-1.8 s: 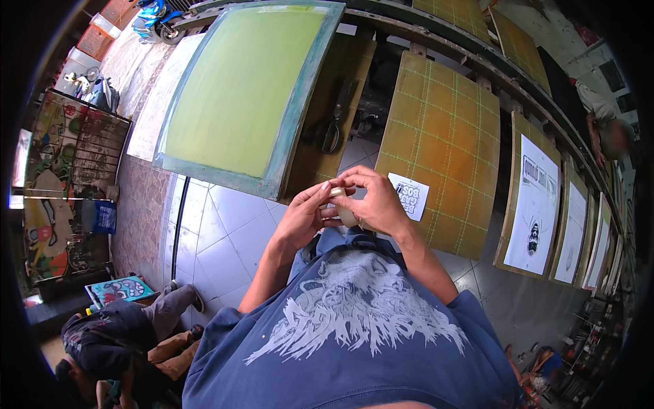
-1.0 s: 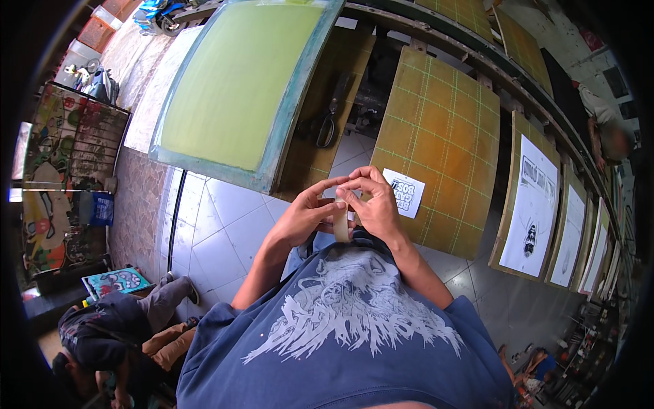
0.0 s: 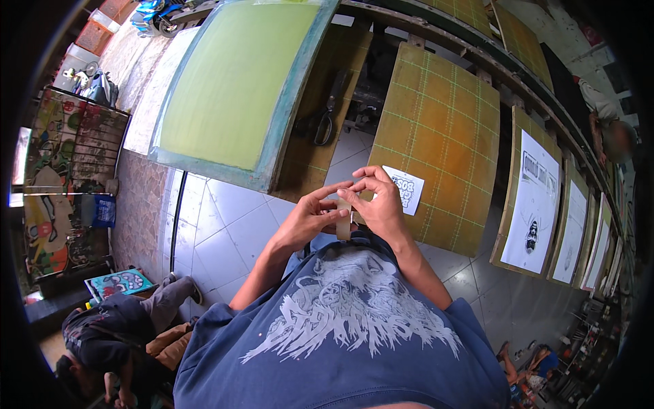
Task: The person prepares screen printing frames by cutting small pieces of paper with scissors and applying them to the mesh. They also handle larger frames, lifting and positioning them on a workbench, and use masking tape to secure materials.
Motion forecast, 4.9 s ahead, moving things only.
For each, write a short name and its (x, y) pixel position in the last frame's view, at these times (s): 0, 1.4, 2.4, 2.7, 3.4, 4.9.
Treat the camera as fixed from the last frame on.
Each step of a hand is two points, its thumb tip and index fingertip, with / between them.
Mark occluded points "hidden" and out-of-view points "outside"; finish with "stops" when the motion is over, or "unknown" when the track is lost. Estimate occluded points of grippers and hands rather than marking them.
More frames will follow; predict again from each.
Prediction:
roll of clear tape: (343, 220) (323, 209) (352, 192) (357, 206) (351, 208) (352, 180)
large black scissors: (328, 110) (332, 103) (425, 212) (422, 224) (424, 228) (438, 168)
left hand: (347, 210)/(350, 185) (319, 209)/(324, 184) (347, 193)/(367, 167) (357, 206)/(378, 182) (352, 207)/(370, 167) (342, 182)/(347, 151)
right hand: (340, 192)/(352, 190) (315, 127)/(334, 99) (429, 245)/(436, 218) (429, 250)/(432, 226) (427, 259)/(435, 232) (395, 179)/(415, 174)

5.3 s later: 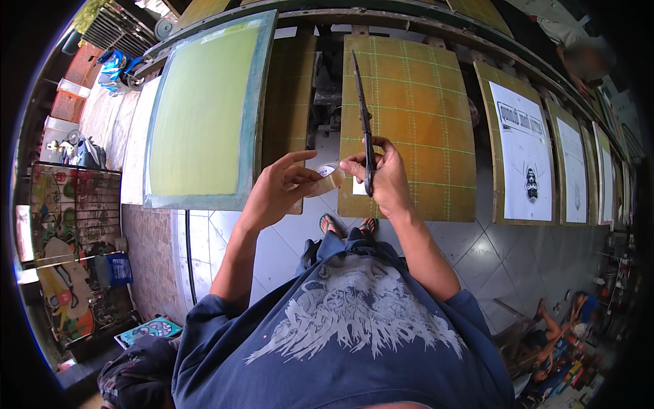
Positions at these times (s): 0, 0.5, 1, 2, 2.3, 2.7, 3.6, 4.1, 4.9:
roll of clear tape: (326, 181) (282, 149) stops
large black scissors: (366, 128) (420, 135) (427, 138) (446, 165) (414, 212) (410, 207) (409, 205) (406, 205) (393, 206)
small piece of clear tape: (340, 167) (383, 150) (378, 159) (409, 161) (410, 140) (414, 155) (409, 162) (376, 153) (382, 111)
left hand: (315, 185)/(315, 155) (290, 163)/(290, 150) (366, 164)/(362, 158) (401, 161)/(398, 163) (401, 140)/(398, 142) (409, 156)/(406, 157) (405, 163)/(402, 165) (371, 155)/(373, 154) (402, 155)/(375, 111)
right hand: (343, 163)/(361, 143) (385, 149)/(407, 145) (387, 156)/(410, 150) (430, 192)/(433, 177) (406, 249)/(401, 224) (402, 248)/(399, 222) (402, 248)/(399, 229) (399, 239)/(402, 227) (401, 238)/(407, 226)

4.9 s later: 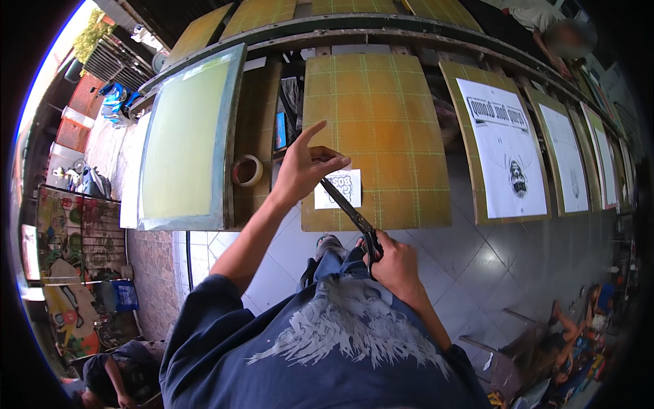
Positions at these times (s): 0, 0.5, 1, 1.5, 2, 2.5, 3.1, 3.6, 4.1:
large black scissors: (357, 218) (293, 130) (260, 118) (253, 135) stops
small piece of clear tape: (325, 123) (219, 163) (201, 177) (243, 160) (341, 167) (368, 178) (351, 183) (343, 184) (333, 169)
left hand: (347, 161)/(322, 125) (241, 178)/(222, 168) (213, 187)/(206, 176) (252, 186)/(241, 162) (343, 199)/(339, 166) (374, 209)/(367, 175) (372, 208)/(351, 188) (367, 210)/(343, 187) (360, 202)/(329, 170)
right hand: (368, 249)/(373, 237) (288, 151)/(300, 134) (257, 141)/(265, 131) (266, 187)/(268, 181) (353, 203)/(354, 195) (385, 209)/(388, 204) (390, 220)/(383, 216) (376, 214)/(372, 212) (378, 195)/(376, 201)

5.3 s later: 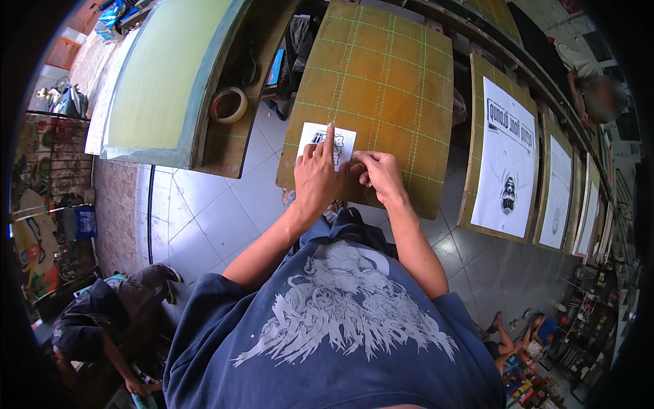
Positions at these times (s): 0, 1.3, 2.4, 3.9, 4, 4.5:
small piece of clear tape: (331, 122) (330, 132) (340, 140) (329, 156) (329, 164) (308, 170)
left hand: (345, 165)/(326, 124) (346, 166)/(328, 133) (344, 176)/(344, 145) (331, 170)/(329, 158) (325, 166)/(336, 176) (306, 169)/(310, 173)
right hand: (359, 153)/(353, 159) (361, 155)/(357, 160) (358, 146)/(351, 155) (355, 167)/(360, 158) (354, 182)/(349, 168) (335, 179)/(335, 156)

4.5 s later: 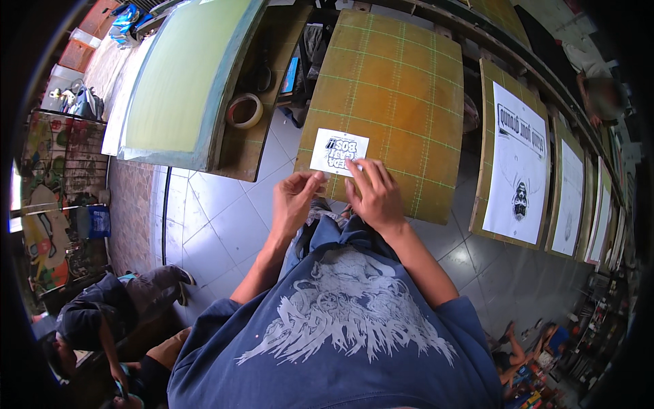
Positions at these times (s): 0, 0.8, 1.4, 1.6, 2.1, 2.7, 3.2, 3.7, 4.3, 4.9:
small white paper with black lettering: (339, 152) (345, 156) (342, 179) (341, 178) (341, 178) (345, 171) (334, 160) (337, 156) stops
small piece of clear tape: (322, 175) (297, 163) (320, 168) (319, 169) (318, 170) (324, 170) hidden hidden hidden hidden
left hand: (319, 173)/(323, 178) (293, 161)/(295, 163) (315, 170)/(317, 168) (314, 171)/(315, 171) (314, 171)/(315, 173) (321, 177)/(322, 170) (310, 163)/(294, 137) (316, 171)/(309, 150) (338, 198)/(330, 172) (338, 198)/(329, 172)
right hand: (348, 184)/(348, 161) (337, 169)/(345, 142) (338, 194)/(336, 170) (334, 190)/(336, 168) (330, 185)/(340, 162) (327, 173)/(341, 145) (348, 152)/(350, 140) (350, 148)/(354, 136) (354, 148)/(361, 138) (354, 149)/(361, 138)

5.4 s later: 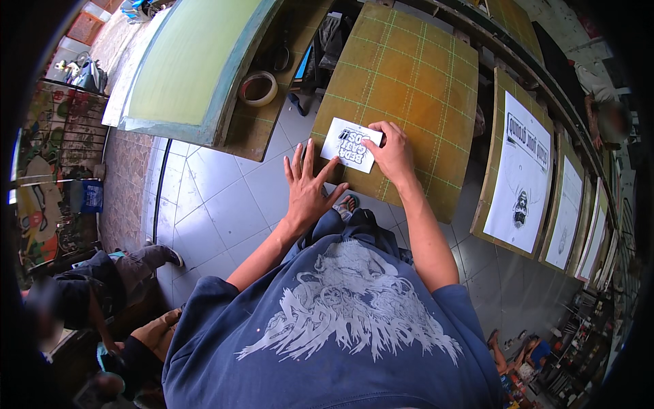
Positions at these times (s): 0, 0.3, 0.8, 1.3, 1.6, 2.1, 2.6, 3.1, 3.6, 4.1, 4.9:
right hand: (365, 140)/(373, 130) (365, 140)/(373, 129) (364, 140)/(373, 129) (364, 140)/(373, 128) (364, 140)/(373, 129) (363, 140)/(373, 128) (363, 141)/(371, 129) (363, 141)/(371, 129) (364, 141)/(369, 130) (399, 138)/(398, 126) (342, 310)/(347, 310)

